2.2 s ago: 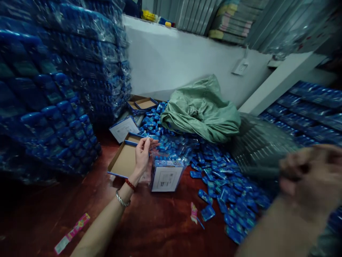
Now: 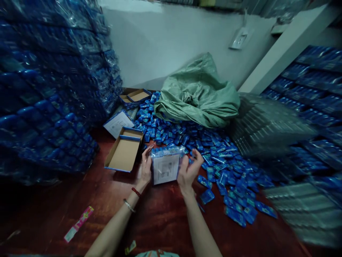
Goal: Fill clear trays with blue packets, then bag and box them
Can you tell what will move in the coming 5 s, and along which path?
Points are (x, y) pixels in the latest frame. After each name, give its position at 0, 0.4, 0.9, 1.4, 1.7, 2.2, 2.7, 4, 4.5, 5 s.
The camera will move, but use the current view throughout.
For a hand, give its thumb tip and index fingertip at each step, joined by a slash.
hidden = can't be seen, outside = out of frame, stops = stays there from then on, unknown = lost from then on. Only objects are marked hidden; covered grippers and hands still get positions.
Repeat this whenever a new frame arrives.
bagged box of blue packets: (166, 166) (167, 167) (162, 214) (137, 220) (98, 210) (100, 175) (102, 156) stops
shallow blue cardboard box: (123, 154) (123, 154) (123, 154) (123, 154) (123, 154) (130, 147) (150, 161) (162, 182) stops
clear tray of blue packets: (19, 71) (19, 71) (19, 71) (19, 71) (19, 71) (19, 71) (19, 71) (19, 71) outside outside
right hand: (186, 158)/(193, 150) (184, 154)/(177, 156) (183, 198)/(177, 200) (153, 198)/(155, 189) (118, 194)/(121, 185) (135, 164)/(127, 160) (158, 188)/(148, 183) (143, 146)/(136, 142) outside (60, 60)/(52, 65)

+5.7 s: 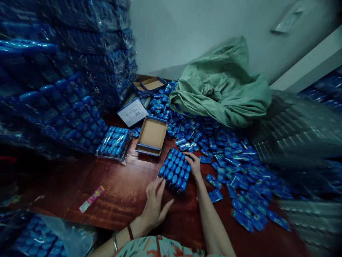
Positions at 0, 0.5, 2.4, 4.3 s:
bagged box of blue packets: (114, 142) (114, 142) (62, 255) outside
shallow blue cardboard box: (174, 181) (176, 180) (170, 175) (170, 175)
thin clear peel-off strip: hidden hidden (82, 207) (92, 205)
left hand: (170, 198)/(164, 178) (172, 184)/(164, 163) outside (11, 248)/outside
right hand: (186, 156)/(183, 154) (193, 159)/(190, 154) (92, 205)/(89, 193) (102, 210)/(104, 218)

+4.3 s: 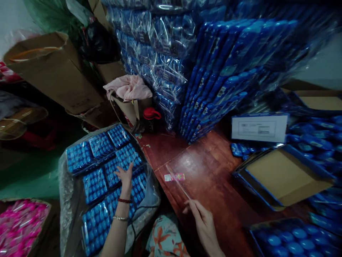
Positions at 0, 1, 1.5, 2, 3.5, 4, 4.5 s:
thin clear peel-off strip: (181, 186) (216, 186) hidden hidden hidden hidden hidden
left hand: (131, 161)/(122, 161) (206, 218)/(202, 225) unknown
right hand: (191, 202)/(185, 206) (227, 232)/(213, 222) outside unknown

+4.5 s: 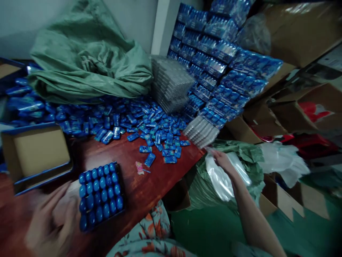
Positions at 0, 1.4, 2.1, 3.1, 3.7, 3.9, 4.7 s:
shallow blue cardboard box: (103, 201) (103, 201) (101, 212) (105, 225) (104, 226) (104, 226) (95, 201)
clear tray of blue packets: (100, 195) (100, 195) (103, 205) (106, 218) (104, 219) (104, 219) (93, 193)
clear plastic bag: (220, 175) (45, 148) (92, 154) (96, 167) (94, 181) (105, 203) (91, 197)
left hand: (85, 196)/(77, 177) outside (72, 187)/(76, 191) (75, 204)/(80, 203) outside/(81, 242) outside (70, 248)/(75, 251)
right hand: (207, 151)/(208, 160) (95, 136)/(106, 138) (113, 165)/(115, 169) (119, 182)/(119, 180) (132, 209)/(123, 212) (135, 235)/(136, 240) (123, 206)/(128, 213)

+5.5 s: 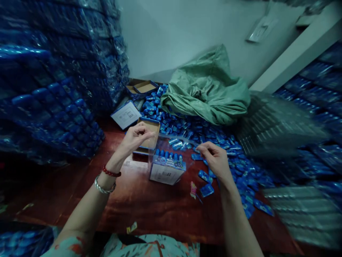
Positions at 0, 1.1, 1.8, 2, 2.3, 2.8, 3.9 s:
shallow blue cardboard box: (167, 172) (163, 170) (164, 168) (164, 167) (163, 168) (169, 171) (159, 171)
clear tray of blue packets: (169, 158) (165, 158) (167, 154) (167, 154) (166, 154) (167, 158) (161, 156)
clear plastic bag: (170, 153) (166, 158) (165, 154) (166, 153) (169, 157) (170, 163) (160, 165)
thin clear peel-off strip: hidden hidden hidden hidden hidden (181, 191) (149, 191)
left hand: (155, 133)/(152, 138) (157, 127)/(159, 126) (150, 128)/(152, 131) (150, 127)/(152, 130) (154, 146)/(157, 151) (151, 182)/(157, 186) (145, 146)/(154, 150)
right hand: (198, 146)/(196, 151) (162, 133)/(158, 126) unknown

